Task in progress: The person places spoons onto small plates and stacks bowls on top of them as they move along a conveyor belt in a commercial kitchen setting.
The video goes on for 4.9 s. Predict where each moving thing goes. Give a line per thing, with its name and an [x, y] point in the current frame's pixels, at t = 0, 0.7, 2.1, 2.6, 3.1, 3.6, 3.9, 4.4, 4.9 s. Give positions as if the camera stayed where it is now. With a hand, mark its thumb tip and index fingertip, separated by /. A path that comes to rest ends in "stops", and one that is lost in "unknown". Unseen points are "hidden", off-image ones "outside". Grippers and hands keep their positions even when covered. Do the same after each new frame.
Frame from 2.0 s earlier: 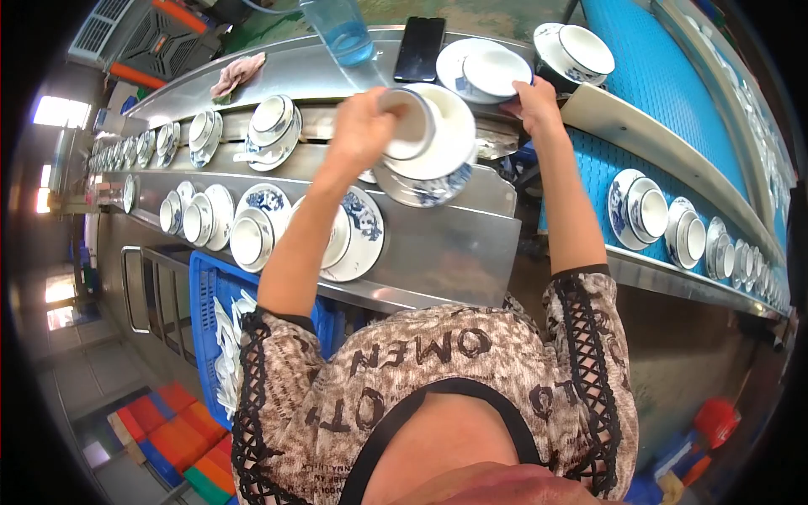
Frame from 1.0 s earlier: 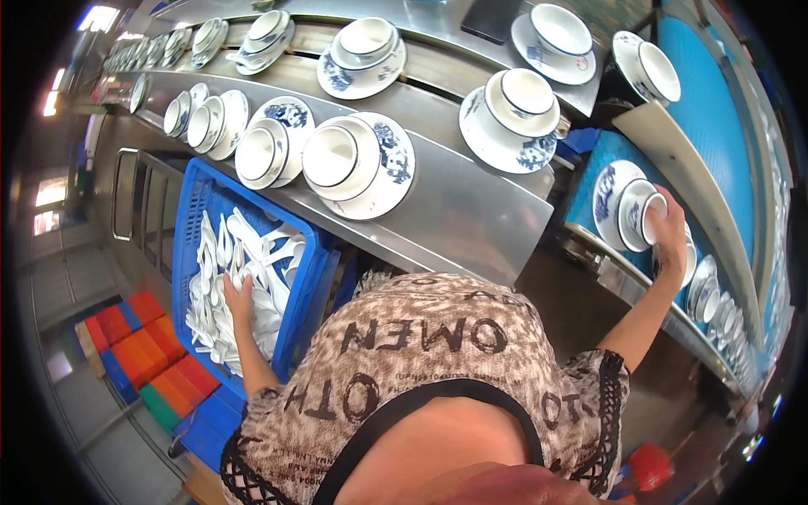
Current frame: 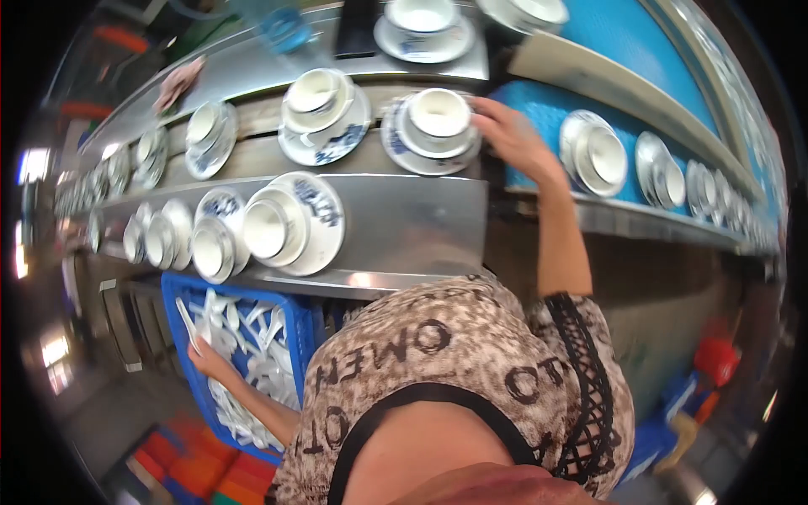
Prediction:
plate with stacked bowl and cup: [433, 130] [201, 142] [201, 142] [201, 142] [201, 142] [201, 142] [201, 142] [172, 150] [120, 166]
plate with stacked bowl and cup: [593, 153] [593, 153] [431, 115] [404, 118] stops
plate with stacked bowl and cup: [659, 170] [659, 170] [659, 170] [659, 170] [659, 170] [516, 125] [446, 120] [426, 123] [426, 123]
plate with stacked bowl and cup: hidden hidden hidden hidden hidden [489, 137] [489, 137] [489, 137] [578, 149]
bunch of white ceramic spoons: [196, 326] [171, 188] [197, 204] [211, 208] [200, 173] [200, 173] [200, 173] [200, 173] hidden
left hand: [197, 337]/[190, 340] [173, 177]/[172, 165] [221, 191]/[226, 183] [260, 211]/[269, 178] [148, 183]/[150, 174] [137, 190]/[137, 195] [161, 143]/[170, 155] [165, 161]/[169, 161] [241, 169]/[235, 174]
right hand: [475, 119]/[475, 106] [608, 129]/[610, 120] [460, 81]/[466, 69] [321, 137]/[307, 142] [628, 163]/[624, 139] [589, 135]/[585, 122] [514, 125]/[509, 109] [600, 103]/[599, 84] [626, 144]/[622, 119]

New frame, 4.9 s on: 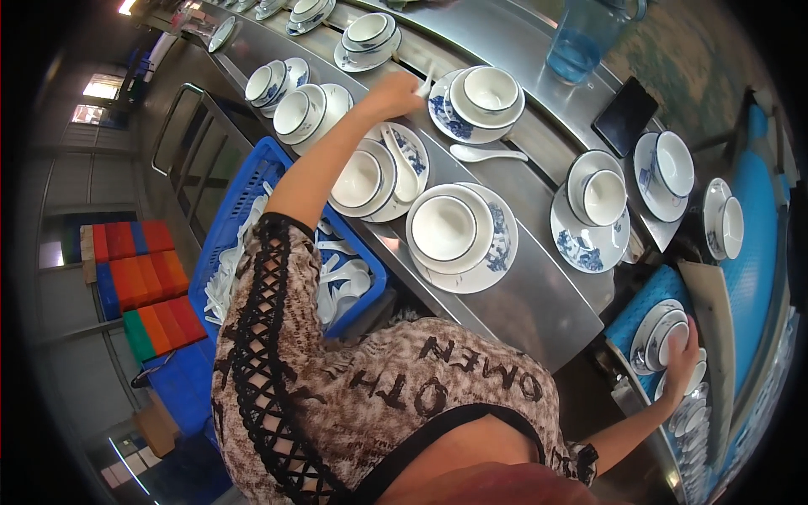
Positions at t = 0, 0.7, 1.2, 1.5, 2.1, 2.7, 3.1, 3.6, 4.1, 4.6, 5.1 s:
plate with stacked bowl and cup: [591, 211] [591, 211] [591, 211] [591, 211] [464, 99] [400, 47] [355, 18] stops
plate with stacked bowl and cup: [662, 336] [644, 274] [442, 59] stops
plate with stacked bowl and cup: hidden [680, 341] [680, 341] [671, 334] [641, 293] [608, 250] stops
plate with stacked bowl and cup: hidden hidden hidden hidden [678, 371] [678, 371] [663, 350] [645, 305] [635, 285] [627, 254] [487, 119]
plate with stacked bowl and cup: hidden hidden hidden hidden hidden hidden hidden [685, 368] [685, 368] [685, 368] [665, 339]
bunch of white ceramic spoons: hidden hidden hidden hidden hidden hidden [334, 257] [290, 167] [315, 43] [373, 48] [441, 113]
left hand: [421, 100]/[409, 97] [461, 119]/[455, 108] [384, 87]/[377, 79] [377, 64]/[375, 61] [467, 75]/[469, 61] [328, 253]/[314, 221] [341, 268]/[330, 247] [287, 148]/[292, 148] [319, 34]/[307, 38] [383, 38]/[371, 44] [474, 72]/[460, 88]
right hand: [677, 334]/[688, 315] [664, 301]/[668, 288] [695, 332]/[706, 305] [682, 331]/[697, 316] [661, 313]/[669, 296] [701, 354]/[711, 336] [678, 355]/[687, 335] [669, 319]/[678, 305] [659, 304]/[668, 289] [665, 277]/[671, 259] [685, 343]/[695, 317]

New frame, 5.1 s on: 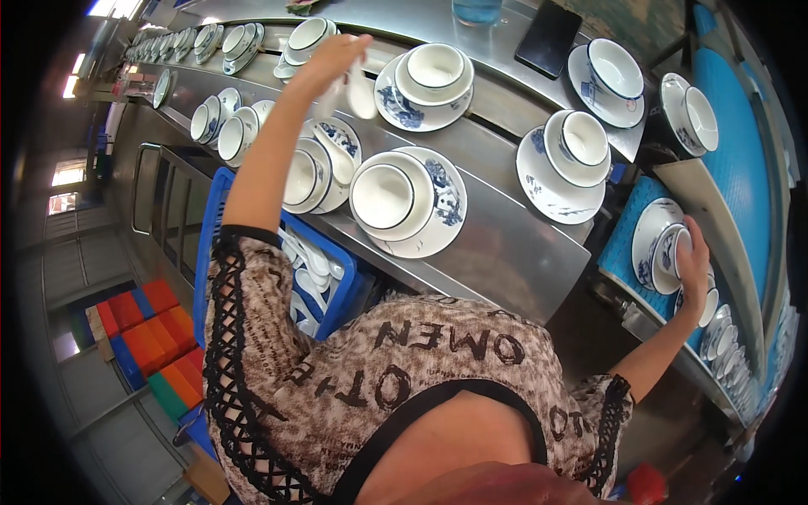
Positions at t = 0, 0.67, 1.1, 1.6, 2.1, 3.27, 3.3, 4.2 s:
plate with stacked bowl and cup: [663, 246] [575, 244] [513, 233] stops
plate with stacked bowl and cup: hidden [676, 276] [676, 276] [637, 204] [497, 135] stops
plate with stacked bowl and cup: hidden [713, 323] [713, 323] [713, 323] [713, 323] [584, 186] [586, 187] [402, 104]
plate with stacked bowl and cup: hidden hidden hidden hidden hidden [680, 268] [680, 268] [646, 227]
bunch of white ceramic spoons: [351, 91] [404, 120] [443, 112] hidden hidden hidden hidden hidden
bunch of white ceramic spoons: hidden hidden hidden hidden hidden [272, 221] [268, 226] [211, 196]
left hand: [368, 39]/[361, 59] [460, 97]/[448, 99] [471, 114]/[471, 110] [383, 55]/[387, 59] [308, 82]/[289, 63] [307, 228]/[270, 219] [301, 231]/[265, 221] [217, 206]/[203, 182]
right hand: [686, 244]/[689, 214] [613, 234]/[615, 209] [632, 219]/[633, 196] [669, 213]/[677, 195] [603, 143]/[602, 128] [565, 141]/[569, 117] [552, 135]/[557, 111] [664, 233]/[668, 215]

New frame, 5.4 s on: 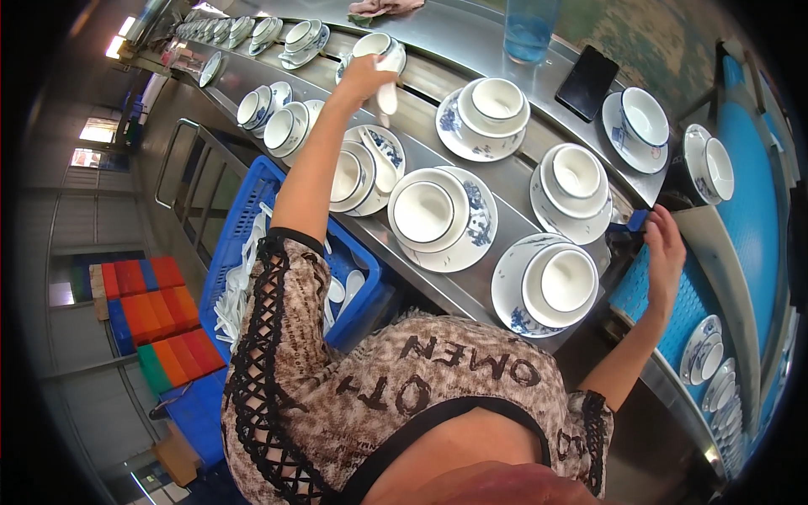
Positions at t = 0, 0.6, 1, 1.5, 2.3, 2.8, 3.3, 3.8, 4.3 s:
plate with stacked bowl and cup: [702, 350] [693, 335] [665, 292] [599, 213] stops
plate with stacked bowl and cup: hidden hidden [709, 368] [709, 368] [698, 335] [630, 246] [595, 219] [569, 191] [534, 162]
bunch of white ceramic spoons: [385, 96] [407, 109] [385, 104] [454, 86] [549, 163] [521, 147] hidden hidden hidden
left hand: [398, 74]/[389, 64] [410, 73]/[410, 81] [380, 76]/[384, 81] [461, 101]/[451, 94] [545, 180]/[540, 164] [533, 165]/[513, 142] [408, 150]/[412, 138] [268, 352]/[264, 361] [304, 290]/[291, 275]
right hand: [653, 223]/[658, 206] [711, 331]/[716, 321] [684, 309]/[692, 291] [653, 236]/[655, 220] [700, 351]/[706, 343] [657, 253]/[665, 231] [649, 215]/[654, 203] [628, 191]/[630, 176] [614, 187]/[611, 171]

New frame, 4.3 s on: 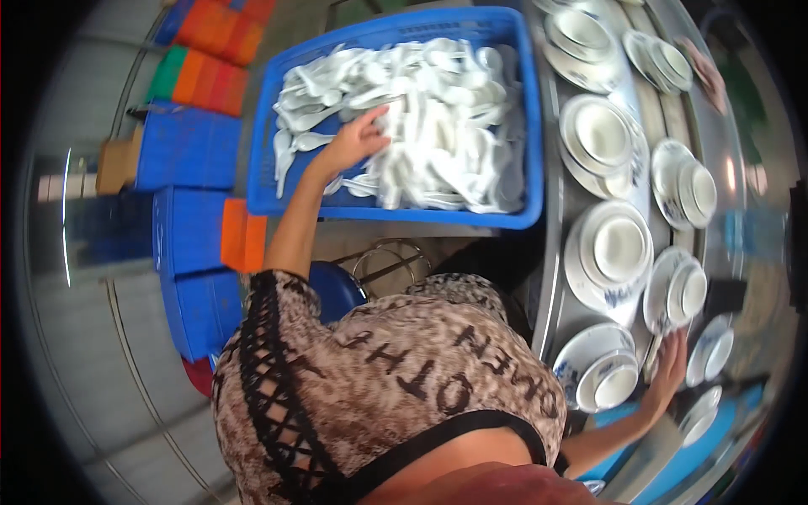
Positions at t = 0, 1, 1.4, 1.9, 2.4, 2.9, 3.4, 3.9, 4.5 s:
plate with stacked bowl and cup: [597, 367] [644, 317] [644, 301] stops
plate with stacked bowl and cup: outside outside [612, 448] [616, 430] [640, 349] [644, 321] stops
plate with stacked bowl and cup: hidden hidden hidden [650, 494] [650, 494] [650, 494] [635, 455] [668, 415] [692, 378]
bunch of white ceramic spoons: hidden hidden [393, 35] [619, 104] [610, 83] [648, 165] [610, 122] [614, 134] [649, 182]
left hand: [385, 141]/[384, 117] [312, 111]/[311, 104] [374, 3]/outside [630, 87]/[639, 88] [625, 65]/[634, 63] [660, 163]/[671, 147] [660, 125]/[650, 116] [616, 99]/[619, 90] [653, 155]/[658, 155]
right hand: [675, 342]/[680, 328] [664, 354]/[672, 350] [618, 464]/[635, 459] [613, 452]/[629, 447] [654, 385]/[668, 376] [658, 436]/[673, 432] [617, 458]/[632, 454] [640, 413]/[652, 406] [665, 377]/[676, 373]

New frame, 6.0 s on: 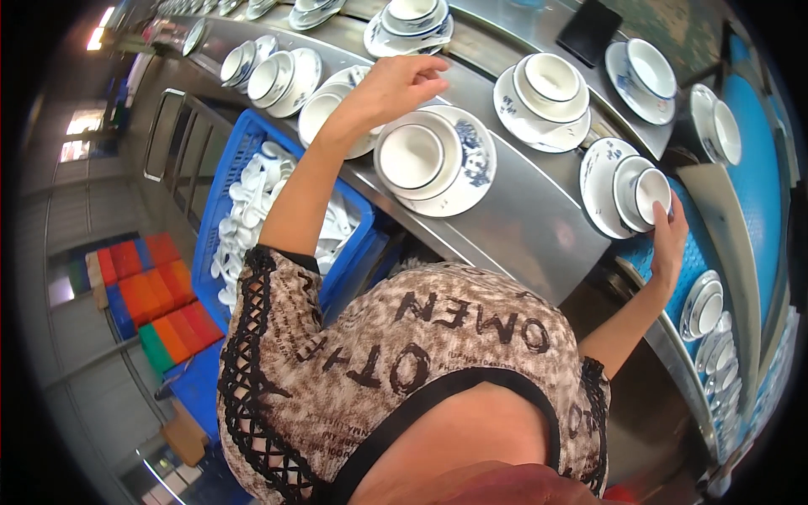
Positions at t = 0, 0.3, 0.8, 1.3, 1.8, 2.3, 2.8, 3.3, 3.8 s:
plate with stacked bowl and cup: [625, 187] [596, 153] [591, 143] stops
plate with stacked bowl and cup: [702, 304] [702, 304] [702, 304] [676, 256] [653, 212] [596, 151] stops
plate with stacked bowl and cup: hidden hidden hidden hidden [705, 289] [705, 289] [705, 289] [677, 251] [630, 186]
plate with stacked bowl and cup: [434, 159] [444, 175] [470, 189] stops
bunch of white ceramic spoons: hidden hidden [263, 198] [317, 206] [283, 199] [238, 163] [397, 59] [405, 55] [475, 91]
left hand: [442, 85]/[441, 65] [460, 140]/[448, 123] [278, 199]/[264, 200] [337, 209]/[293, 181] [303, 194]/[296, 191] [230, 142]/[226, 135] [411, 32]/[409, 35] [416, 29]/[415, 32] [489, 65]/[483, 69]
right hand: [658, 202]/[663, 188] [643, 168]/[648, 158] [731, 266]/[741, 245] [692, 264]/[697, 251] [676, 222]/[682, 205] [631, 154]/[633, 135] [686, 199]/[695, 182] [692, 262]/[698, 244] [654, 193]/[659, 177]

